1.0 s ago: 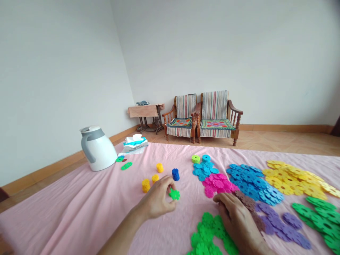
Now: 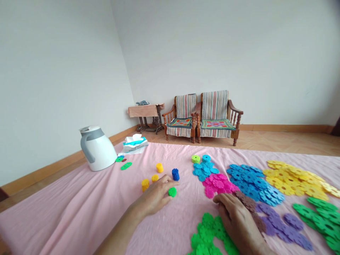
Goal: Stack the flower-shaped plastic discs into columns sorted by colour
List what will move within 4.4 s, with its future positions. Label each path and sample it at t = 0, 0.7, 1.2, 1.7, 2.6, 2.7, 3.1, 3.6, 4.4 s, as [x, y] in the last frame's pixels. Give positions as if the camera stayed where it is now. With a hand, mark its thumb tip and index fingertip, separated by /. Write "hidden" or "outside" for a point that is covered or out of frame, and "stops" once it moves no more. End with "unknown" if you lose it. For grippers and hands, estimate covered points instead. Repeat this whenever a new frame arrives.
green flower disc: hidden hidden hidden hidden [179, 253] [179, 253] [179, 253] [180, 247] [184, 223]
green flower disc: hidden hidden hidden hidden hidden [193, 206] [195, 195] stops
pile of small green flower discs: [209, 238] [209, 238] [209, 238] [209, 238] [217, 228] [220, 224] [209, 218] stops
left hand: [170, 198]/[181, 188] [172, 198]/[181, 196] [173, 199]/[181, 187] outside/[202, 238] [174, 187]/[179, 183] [175, 186]/[179, 183] [184, 231]/[183, 224] outside/[184, 250] [182, 233]/[186, 222]
right hand: [221, 204]/[213, 205] [220, 204]/[214, 206] [220, 204]/[214, 206] [221, 205]/[214, 205] [183, 250]/[184, 242] [186, 235]/[186, 233] [206, 197]/[203, 197] [225, 195]/[222, 192] [224, 196]/[220, 196]

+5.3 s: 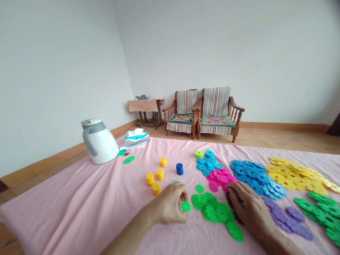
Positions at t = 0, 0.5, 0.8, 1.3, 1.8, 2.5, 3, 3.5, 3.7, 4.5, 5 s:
green flower disc: [185, 206] [175, 181] [177, 183] [176, 183] [176, 184] hidden hidden hidden hidden hidden hidden
green flower disc: hidden hidden hidden hidden [196, 199] [196, 199] [197, 198] [183, 177] [176, 179] [177, 184] hidden
left hand: [183, 213]/[186, 202] [174, 185]/[176, 180] [175, 186]/[178, 182] [175, 186]/[178, 183] [176, 187]/[179, 185] [198, 208]/[203, 199] [196, 207]/[201, 200] [181, 183]/[187, 178] [175, 183]/[181, 179] [172, 182]/[177, 167] [171, 201]/[169, 173]
right hand: [229, 192]/[226, 190] [229, 193]/[226, 191] [228, 193]/[225, 192] [228, 193]/[224, 193] [229, 192]/[225, 193] [226, 195]/[220, 193] [228, 196]/[224, 196] [227, 196]/[224, 196] [227, 196]/[226, 198] [218, 200]/[212, 194] [192, 206]/[183, 184]

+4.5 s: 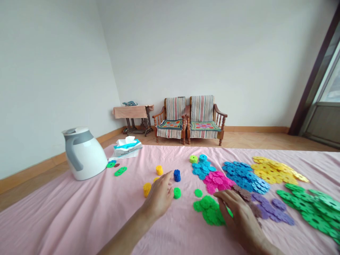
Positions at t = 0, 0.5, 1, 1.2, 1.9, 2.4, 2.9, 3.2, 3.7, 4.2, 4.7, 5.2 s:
green flower disc: [198, 193] [198, 193] [198, 193] [198, 193] [197, 193] [177, 187] [175, 190] [174, 191] [174, 191] [174, 191] hidden hidden
green flower disc: hidden hidden hidden hidden hidden hidden hidden [203, 201] [204, 197] [190, 192] [177, 188] [176, 191]
left hand: [172, 190]/[176, 174] [172, 211]/[168, 181] [172, 214]/[170, 183] [171, 215]/[170, 183] [165, 192]/[165, 174] [164, 191]/[165, 176] [165, 192]/[167, 178] [166, 194]/[169, 180] [166, 196]/[167, 176] [155, 182]/[157, 171] [155, 182]/[158, 171] [151, 177]/[155, 172]
right hand: [218, 202]/[212, 197] [194, 213]/[183, 191] [190, 216]/[179, 191] [188, 216]/[179, 191] [201, 194]/[200, 192] [182, 184]/[181, 187] [182, 186]/[180, 188] [195, 184]/[193, 187] [208, 198]/[207, 199] unknown

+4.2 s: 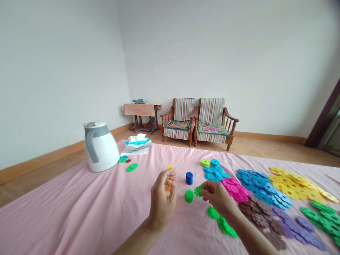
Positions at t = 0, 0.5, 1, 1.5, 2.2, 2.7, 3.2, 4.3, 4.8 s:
green flower disc: [204, 197] [191, 190] [190, 193] [190, 194] [190, 194] [190, 194] [190, 194] [190, 194] hidden
left hand: [172, 182]/[174, 171] [171, 182]/[174, 172] [168, 177]/[172, 171] [165, 207]/[170, 199] [168, 205]/[172, 198] [176, 205]/[177, 187] [195, 225]/[182, 190] [192, 220]/[183, 187] [186, 209]/[201, 196]

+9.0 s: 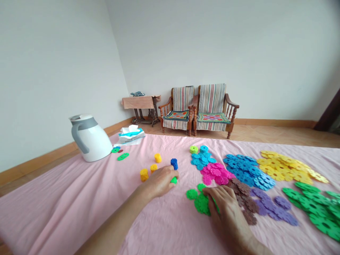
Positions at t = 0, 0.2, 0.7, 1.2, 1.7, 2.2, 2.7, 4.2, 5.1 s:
green flower disc: hidden hidden hidden hidden hidden hidden hidden [193, 194] [170, 174]
left hand: [172, 184]/[177, 183] [173, 184]/[177, 183] [171, 183]/[177, 179] [169, 173]/[171, 157] [166, 200]/[156, 172] [166, 200]/[157, 173] [168, 201]/[160, 173] [193, 203]/[201, 190] [170, 177]/[174, 172]
right hand: [208, 198]/[202, 195] [208, 198]/[202, 195] [208, 198]/[202, 195] [208, 197]/[200, 193] [191, 188]/[184, 172] [187, 190]/[180, 172] [185, 190]/[178, 172] [223, 189]/[216, 185] [222, 190]/[216, 188]

